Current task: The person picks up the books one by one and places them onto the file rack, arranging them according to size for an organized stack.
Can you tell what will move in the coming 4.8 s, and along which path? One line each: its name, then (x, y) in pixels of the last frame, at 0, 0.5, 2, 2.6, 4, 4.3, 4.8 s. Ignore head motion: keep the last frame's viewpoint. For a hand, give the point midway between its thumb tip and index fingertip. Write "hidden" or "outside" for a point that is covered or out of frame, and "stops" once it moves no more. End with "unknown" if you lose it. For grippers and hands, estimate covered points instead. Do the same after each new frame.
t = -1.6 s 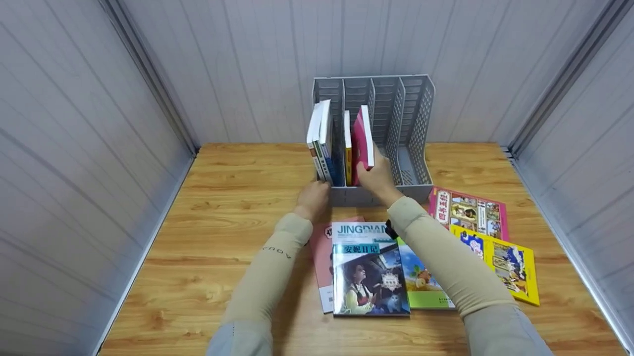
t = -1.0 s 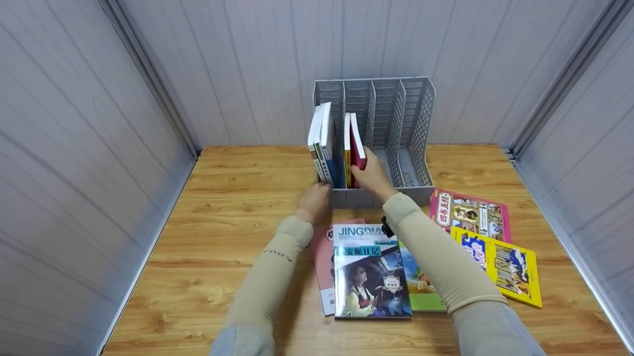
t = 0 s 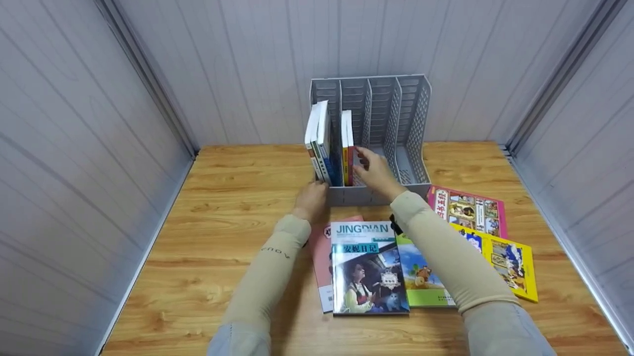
white and teal JINGDIAN book: (369, 267) (369, 267) (368, 268) (368, 264) (352, 230) (350, 215) (366, 178)
left hand: (322, 189) (322, 187) (345, 263) (348, 257) (340, 208) (341, 195) (353, 183)
right hand: (352, 155) (370, 158) (389, 185) (388, 186) (389, 186) (399, 175) (397, 170)

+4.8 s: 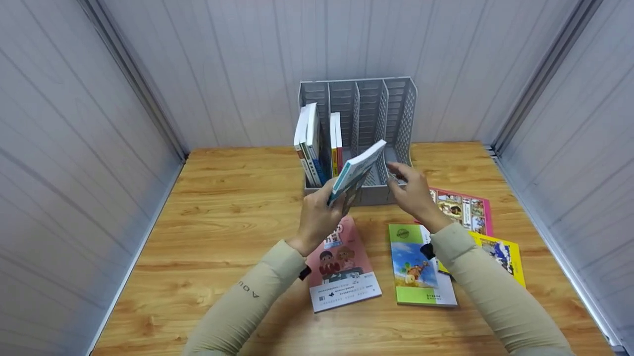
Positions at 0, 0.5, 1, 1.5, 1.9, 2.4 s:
white and teal JINGDIAN book: (355, 178) (370, 174) (347, 181) (346, 184) (358, 183) (383, 173)
left hand: (342, 183) (351, 185) (357, 189) (356, 191) (349, 196) (334, 202)
right hand: (384, 170) (375, 173) (371, 175) (374, 177) (388, 175) (417, 164)

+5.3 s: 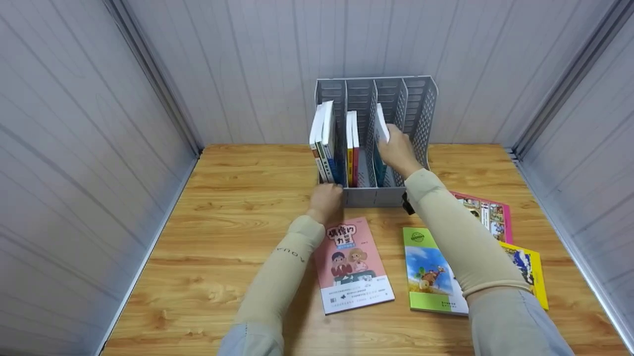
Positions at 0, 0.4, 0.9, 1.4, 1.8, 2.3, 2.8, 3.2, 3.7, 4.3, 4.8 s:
right hand: (380, 130) (376, 132) (381, 136) (389, 139) (395, 147) (399, 168) (407, 186) (410, 209) (421, 234) stops

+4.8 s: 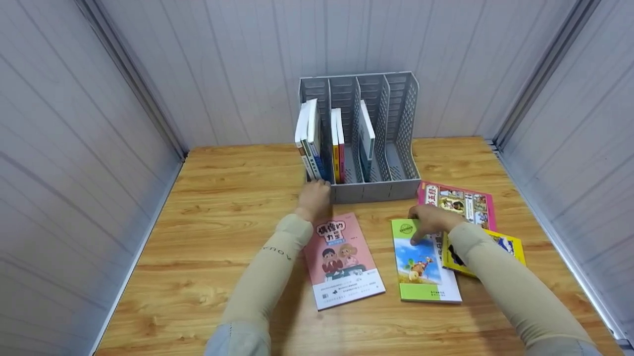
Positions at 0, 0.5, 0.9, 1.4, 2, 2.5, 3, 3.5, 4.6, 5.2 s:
green book with sky picture: (425, 259) (420, 254) (413, 245) (414, 228) (411, 207) (390, 195) (381, 198) (381, 199) (383, 196) (388, 187)
left hand: (323, 191) (324, 193) (324, 193) (328, 188) (346, 184) (370, 187) (374, 188) (374, 191) (376, 190) (375, 184)
right hand: (406, 231) (401, 224) (398, 207) (406, 190) (405, 178) (391, 171) (380, 175) (378, 176) (382, 173) (396, 155)

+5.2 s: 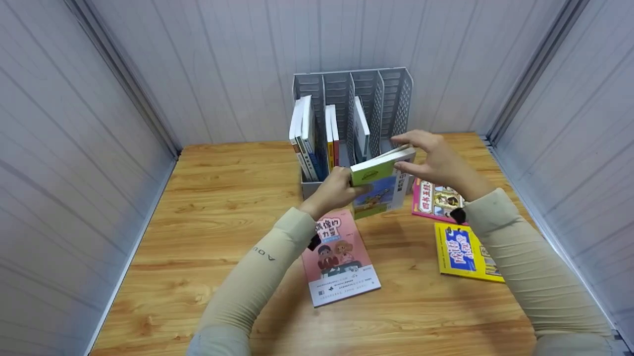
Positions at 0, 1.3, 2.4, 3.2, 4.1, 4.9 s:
green book with sky picture: (382, 183) (377, 145) (391, 132) (390, 135) (395, 141) (391, 143)
left hand: (370, 181) (368, 149) (387, 146) (391, 151) (395, 153) (376, 159)
right hand: (391, 151) (421, 156) (410, 168) stops

